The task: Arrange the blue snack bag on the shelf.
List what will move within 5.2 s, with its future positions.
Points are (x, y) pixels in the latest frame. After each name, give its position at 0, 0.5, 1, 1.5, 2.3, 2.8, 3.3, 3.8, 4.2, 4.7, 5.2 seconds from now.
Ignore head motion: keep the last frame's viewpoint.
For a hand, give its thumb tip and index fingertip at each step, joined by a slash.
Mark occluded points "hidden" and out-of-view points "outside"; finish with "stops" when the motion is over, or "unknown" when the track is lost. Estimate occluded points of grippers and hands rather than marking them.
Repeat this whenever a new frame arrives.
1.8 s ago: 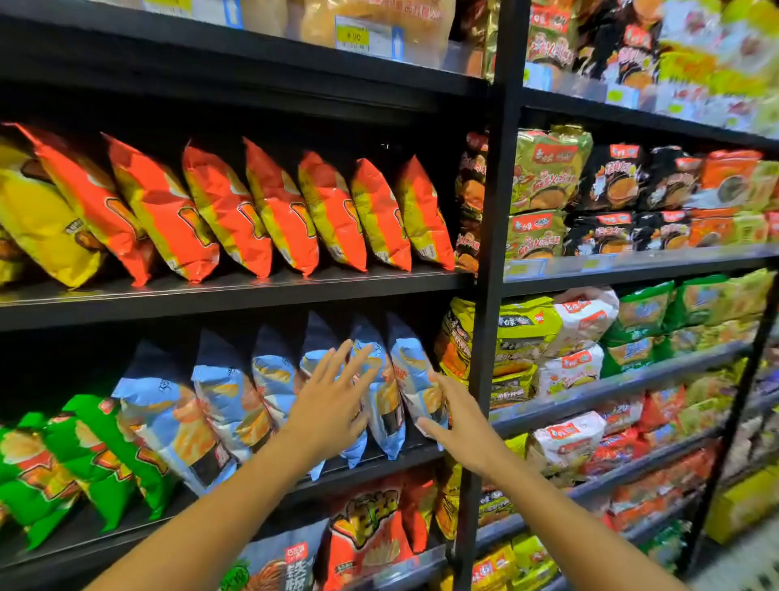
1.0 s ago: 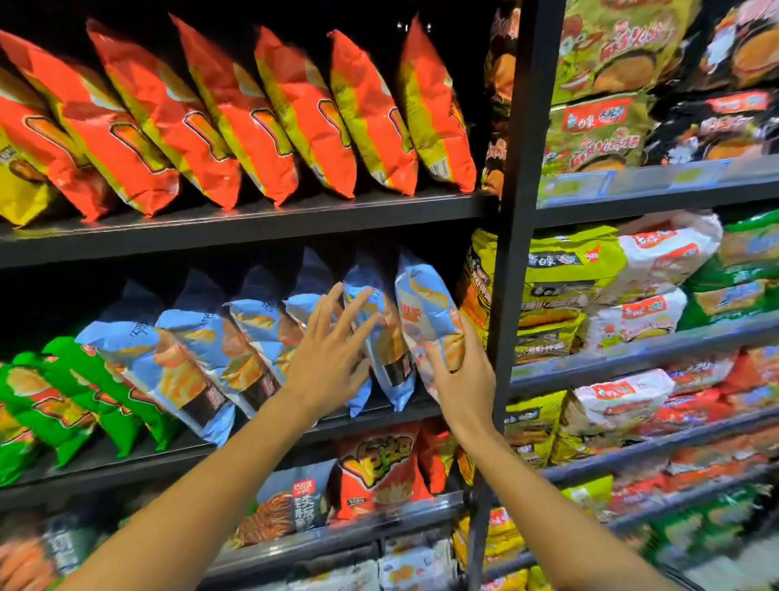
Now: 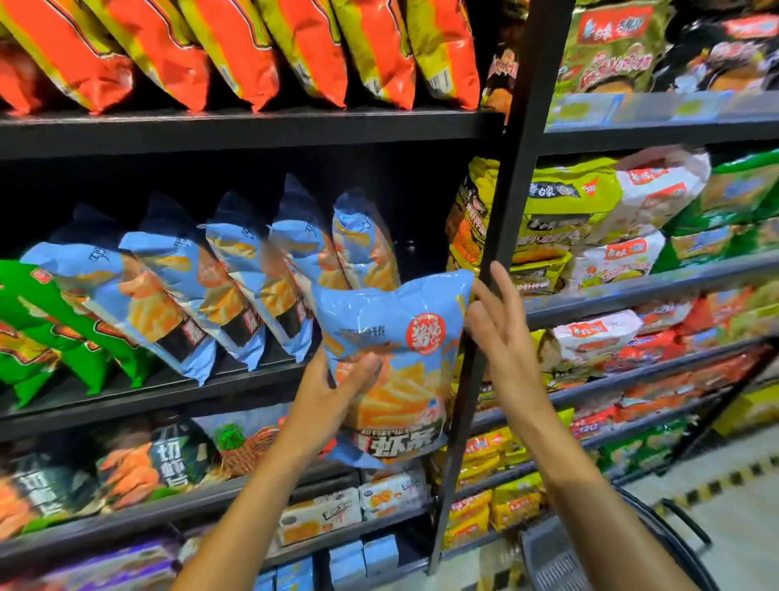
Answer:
blue shrimp snack bag: (392, 369) (413, 394) (421, 400) (417, 418) (408, 402) (452, 376) (430, 385) (384, 360) (416, 371) (452, 422) (472, 476)
left hand: (378, 352)/(365, 332) (393, 358)/(391, 341) (390, 369)/(397, 364) (389, 368)/(394, 366) (369, 343)/(372, 328) (403, 390)/(414, 363) (422, 438)/(405, 370) (343, 382)/(365, 379) (376, 385)/(380, 364) (418, 465)/(422, 411) (411, 448)/(438, 429)
right hand: (471, 302)/(487, 265) (443, 354)/(450, 340) (455, 363)/(450, 357) (452, 367)/(448, 366) (441, 442)/(442, 378) (492, 367)/(465, 367) (466, 377)/(451, 362) (483, 371)/(423, 367) (437, 435)/(450, 365) (493, 426)/(491, 384) (507, 501)/(498, 451)

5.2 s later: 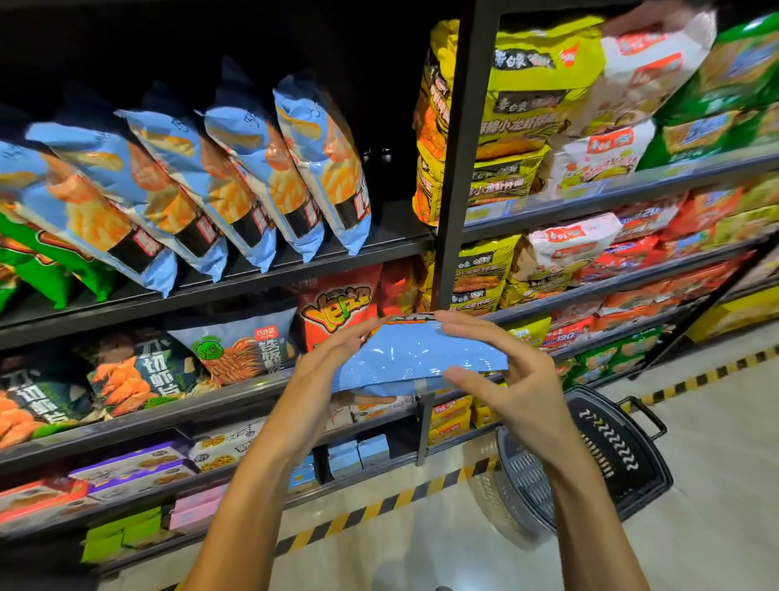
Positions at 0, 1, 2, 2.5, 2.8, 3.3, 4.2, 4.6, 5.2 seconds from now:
blue shrimp snack bag: (416, 356) (414, 362) (421, 298) (373, 202) (391, 141) (395, 131) (399, 149) (397, 142) (397, 142)
blue shrimp snack bag: (323, 162) (323, 162) (323, 162) (323, 162) (323, 162) (323, 162) (323, 162) (317, 142) (321, 137)
left hand: (360, 335)/(386, 317) (346, 318)/(391, 343) (367, 327)/(358, 312) (393, 251)/(348, 204) (391, 231)/(348, 157) (322, 169)/(332, 124) (309, 159)/(316, 109) (259, 156)/(254, 92) (244, 148)/(247, 111)
right hand: (447, 375)/(442, 333) (482, 312)/(450, 323) (463, 331)/(465, 273) (445, 247)/(455, 193) (360, 206)/(413, 140) (367, 168)/(424, 138) (377, 201)/(421, 195) (309, 183)/(354, 132) (328, 188)/(361, 136)

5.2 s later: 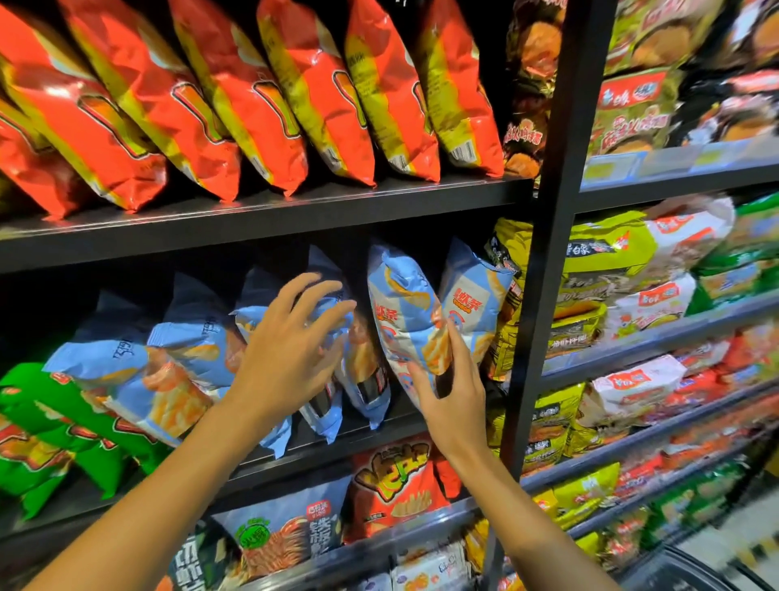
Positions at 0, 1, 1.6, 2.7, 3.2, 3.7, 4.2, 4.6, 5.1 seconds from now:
blue shrimp snack bag: (409, 319) (464, 481) (537, 555) (617, 560) (616, 561) (570, 524) (589, 521) (599, 522) (512, 471)
left hand: (338, 334)/(343, 301) (438, 440)/(424, 391) (449, 453)/(438, 436) (488, 443)/(476, 444) (460, 441)/(469, 429) (442, 416)/(444, 399) (481, 455)/(485, 438) (501, 480)/(494, 439) (426, 443)/(428, 430)
right hand: (413, 365)/(448, 318) (487, 381)/(483, 348) (521, 435)/(509, 417) (534, 436)/(534, 431) (562, 418)/(540, 422) (503, 496)/(498, 452) (552, 450)/(508, 444) (561, 442)/(519, 433) (591, 440)/(511, 421)

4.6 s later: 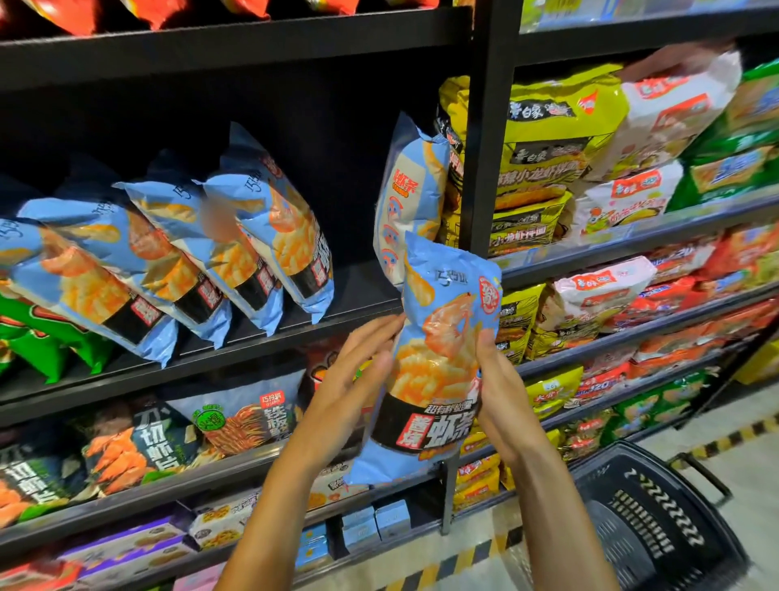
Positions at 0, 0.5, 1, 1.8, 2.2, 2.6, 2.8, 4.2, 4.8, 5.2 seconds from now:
blue shrimp snack bag: (433, 362) (376, 325) (414, 311) (391, 351) (357, 419) (365, 445) (413, 436) (404, 349) (309, 193) (333, 179)
left hand: (397, 351)/(407, 319) (335, 322)/(349, 315) (377, 340)/(383, 311) (366, 429)/(375, 351) (329, 488)/(329, 390) (327, 472)/(327, 391) (352, 453)/(358, 384) (377, 388)/(342, 331) (326, 257)/(286, 213) (352, 237)/(287, 193)
right hand: (477, 320)/(449, 321) (490, 308)/(425, 300) (440, 350)/(437, 307) (448, 367)/(460, 306) (446, 398)/(407, 364) (422, 471)/(417, 398) (479, 419)/(453, 390) (463, 384)/(458, 300) (396, 269)/(434, 233) (388, 243)/(444, 231)

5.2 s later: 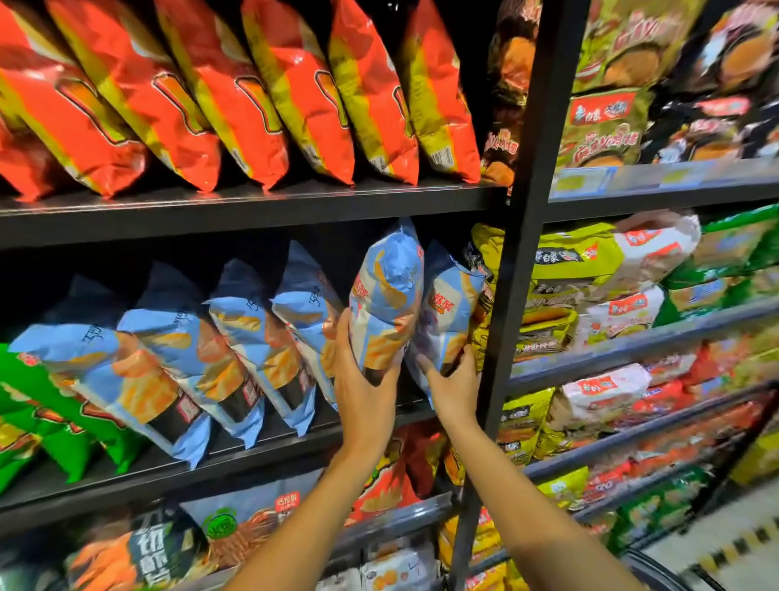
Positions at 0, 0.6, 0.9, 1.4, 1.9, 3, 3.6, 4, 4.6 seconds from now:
blue shrimp snack bag: (309, 319) (309, 319) (309, 319) (319, 331) (322, 317) (283, 424) (284, 513) (268, 578) outside
left hand: (400, 352)/(346, 312) (396, 364)/(368, 317) (404, 367)/(363, 323) (244, 324)/(242, 287) (229, 345)/(233, 305) (258, 438)/(235, 397) (234, 507)/(228, 447) (206, 545)/(207, 505) (212, 552)/(225, 517)
right hand: (421, 351)/(468, 340) (422, 358)/(462, 346) (418, 365)/(461, 347) (317, 368)/(353, 313) (315, 356)/(350, 309) (335, 397)/(369, 340) (308, 462)/(317, 433) (318, 500)/(323, 464) (321, 503)/(321, 492)

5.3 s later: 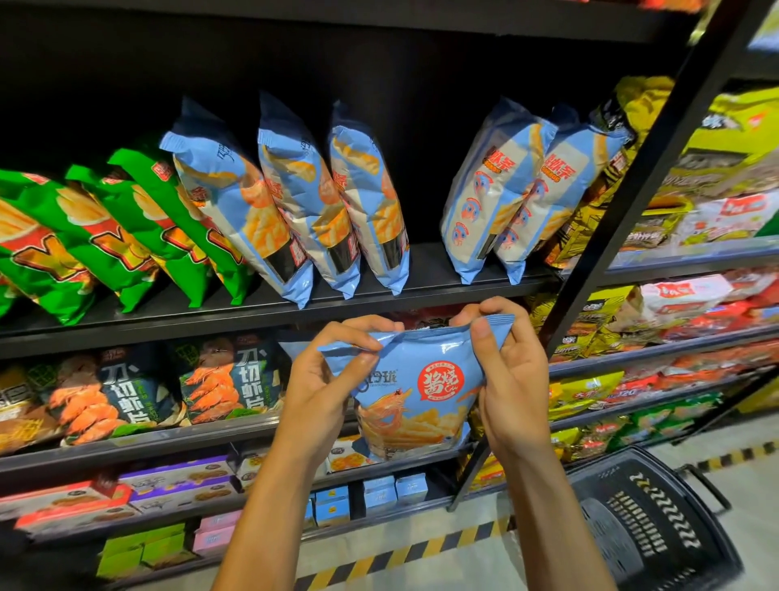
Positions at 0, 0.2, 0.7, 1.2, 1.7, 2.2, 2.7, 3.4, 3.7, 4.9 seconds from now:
blue shrimp snack bag: (414, 388) (407, 379) (417, 360) (434, 357) (448, 342) (409, 341) (438, 338) (490, 352) (536, 373) (583, 416)
left hand: (374, 346)/(379, 347) (366, 341)/(369, 341) (372, 310)/(357, 272) (358, 330)/(404, 322) (420, 374)/(400, 313) (362, 346)/(374, 329) (399, 357)/(387, 336) (457, 370)/(419, 335) (537, 447)/(482, 350) (560, 427)/(522, 375)
right hand: (477, 321)/(475, 310) (477, 314)/(460, 294) (451, 359)/(448, 329) (479, 326)/(447, 323) (480, 333)/(468, 319) (511, 337)/(441, 330) (450, 394)/(481, 316) (553, 397)/(537, 347) (581, 382)/(551, 358) (650, 406)/(623, 366)

